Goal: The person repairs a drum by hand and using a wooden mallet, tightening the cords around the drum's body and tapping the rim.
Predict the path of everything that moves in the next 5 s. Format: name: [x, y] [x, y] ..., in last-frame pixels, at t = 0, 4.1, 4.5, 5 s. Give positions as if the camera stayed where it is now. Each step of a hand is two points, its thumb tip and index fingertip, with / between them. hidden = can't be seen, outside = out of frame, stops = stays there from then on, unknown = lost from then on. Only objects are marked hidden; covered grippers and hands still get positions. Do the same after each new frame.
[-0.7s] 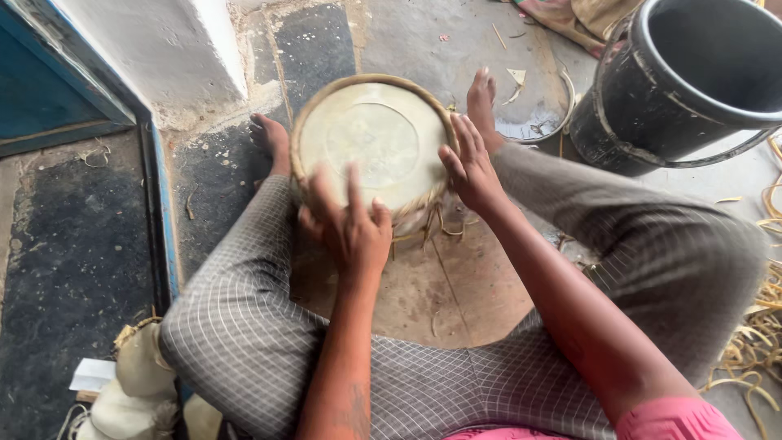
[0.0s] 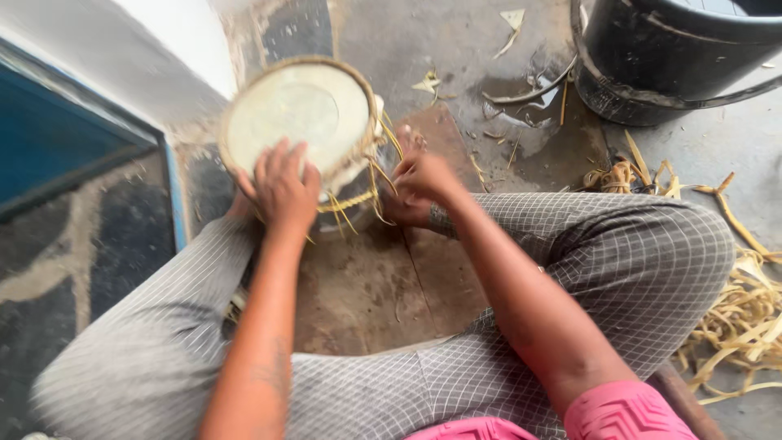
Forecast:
metal drum with hide head and yellow lacing: [305, 134] [244, 108] [239, 96] [233, 80]
left hand: [310, 168]/[303, 147] [189, 93]/[199, 85] unknown
right hand: [401, 184]/[400, 179] [400, 279]/[401, 281] [456, 270]/[459, 266] [281, 217]/[277, 180]

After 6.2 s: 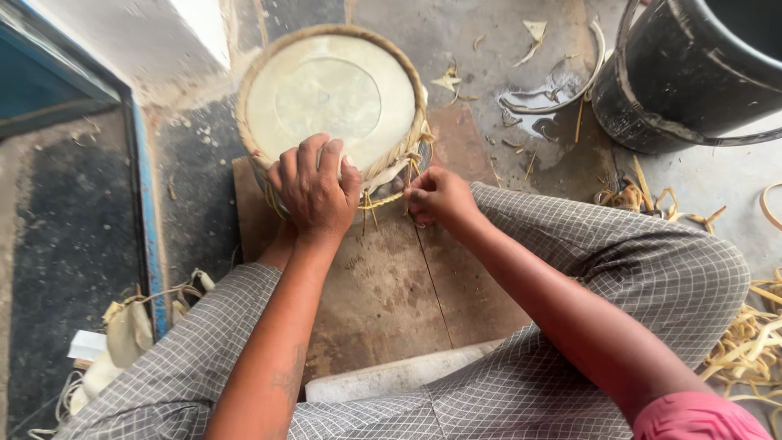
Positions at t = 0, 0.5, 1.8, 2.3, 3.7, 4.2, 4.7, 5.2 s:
metal drum with hide head and yellow lacing: [332, 116] [316, 97] [350, 112] [350, 118] [358, 88] [357, 110] [368, 112] [368, 112]
left hand: [349, 164]/[340, 143] [344, 159]/[336, 135] [417, 201]/[415, 192] [327, 256]/[331, 262] [333, 193]/[329, 197] [371, 313]/[366, 283] [358, 292]/[377, 290] [326, 314]/[310, 272]
right hand: [408, 191]/[416, 193] [409, 188]/[418, 176] [466, 206]/[456, 198] [407, 143]/[461, 98] [413, 69]/[431, 24] [443, 88]/[455, 67] [406, 319]/[395, 321] [448, 362]/[433, 342]

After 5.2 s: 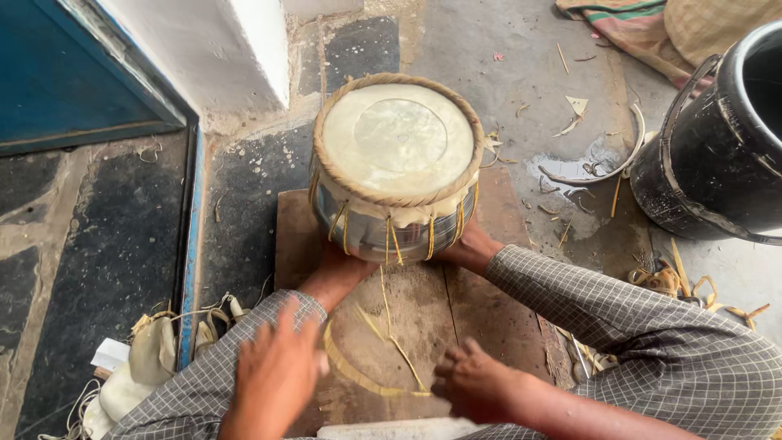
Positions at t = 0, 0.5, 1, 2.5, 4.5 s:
metal drum with hide head and yellow lacing: [397, 161] [397, 149] [395, 128] [382, 138] [388, 139]
left hand: [334, 353]/[324, 309] [348, 157]/[313, 117] [403, 191]/[406, 166] [306, 176]/[304, 152] [379, 228]/[370, 221]
right hand: [451, 422]/[438, 397] [449, 393]/[443, 372] [458, 398]/[453, 378] [449, 242]/[444, 215] [722, 397]/[712, 381]

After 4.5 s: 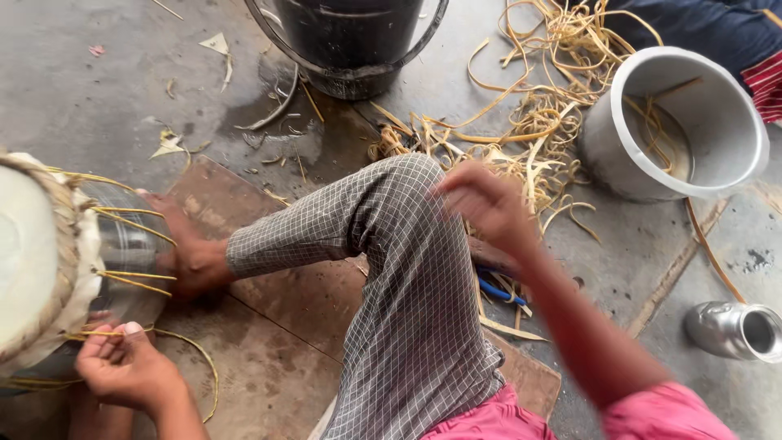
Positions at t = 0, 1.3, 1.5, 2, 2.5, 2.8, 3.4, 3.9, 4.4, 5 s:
dark wooden mallet: [491, 258] [133, 230] [99, 345] outside outside outside [235, 365] [238, 398] stops
left hand: [135, 329]/[114, 335] [134, 310]/[147, 305] [127, 304]/[148, 303] [131, 306]/[152, 302] [131, 310]/[142, 292] [138, 309]/[169, 308] [144, 321]/[158, 318] [132, 318]/[150, 315] [139, 312]/[146, 314] [138, 306]/[144, 311]
right hand: [455, 214]/[442, 209] [177, 330]/[166, 279] [186, 335]/[189, 289] [122, 349]/[134, 329] [65, 223]/[80, 210] [83, 388]/outside [313, 332]/[283, 315] [161, 282]/[159, 268] [163, 271]/[169, 259] [157, 254]/[166, 269]

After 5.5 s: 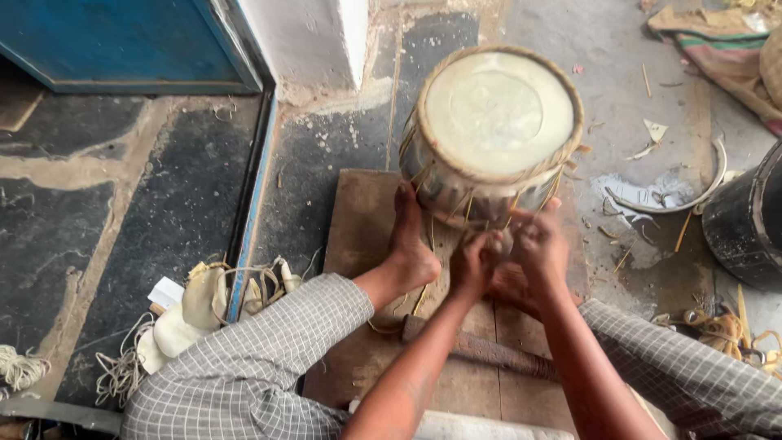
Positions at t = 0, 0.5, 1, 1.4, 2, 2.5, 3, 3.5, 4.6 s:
dark wooden mallet: [486, 350] [486, 350] [486, 350] [488, 352] [538, 358] [638, 254] outside [532, 161] [488, 368]
left hand: [497, 241]/[498, 231] [488, 234]/[491, 221] [490, 227]/[490, 232] [475, 218]/[464, 229] [470, 223]/[467, 230] [459, 209]/[469, 224] [459, 211]/[470, 224] [455, 214]/[457, 241] [453, 226]/[455, 234]
right hand: [515, 220]/[515, 213] [489, 230]/[502, 224] [506, 274]/[502, 265] [497, 368]/[494, 340] [539, 378]/[536, 348] [663, 275]/[624, 250] outside/[758, 100] [550, 230]/[559, 160] [490, 257]/[498, 253]

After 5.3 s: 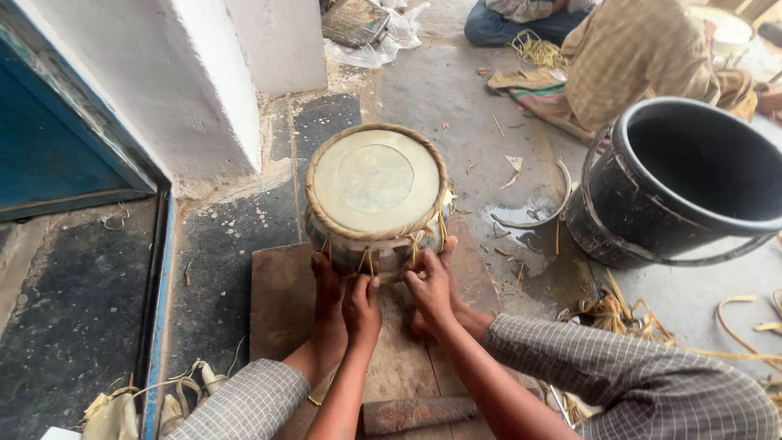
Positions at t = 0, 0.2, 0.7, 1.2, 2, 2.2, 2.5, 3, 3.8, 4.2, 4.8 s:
dark wooden mallet: [437, 412] [437, 412] [437, 412] [439, 406] [440, 396] [488, 385] [502, 312] [566, 208] [371, 252] [465, 407] [434, 401]
left hand: [375, 280]/[372, 282] [374, 284]/[369, 284] [387, 297]/[385, 293] [391, 288]/[392, 278] [393, 257]/[405, 266] [387, 255]/[400, 263] [378, 258]/[396, 278] [383, 266]/[391, 293] [383, 273]/[391, 294] [385, 273]/[394, 284] [387, 271]/[391, 280]
right hand: [405, 275]/[410, 272] [402, 278]/[403, 286] [410, 264]/[415, 252] [408, 286]/[416, 279] [469, 417]/[452, 382] [520, 412]/[492, 370] [528, 344]/[510, 320] [528, 236]/[542, 179] [409, 298]/[393, 242] [502, 432]/[477, 392] [413, 263]/[423, 254]

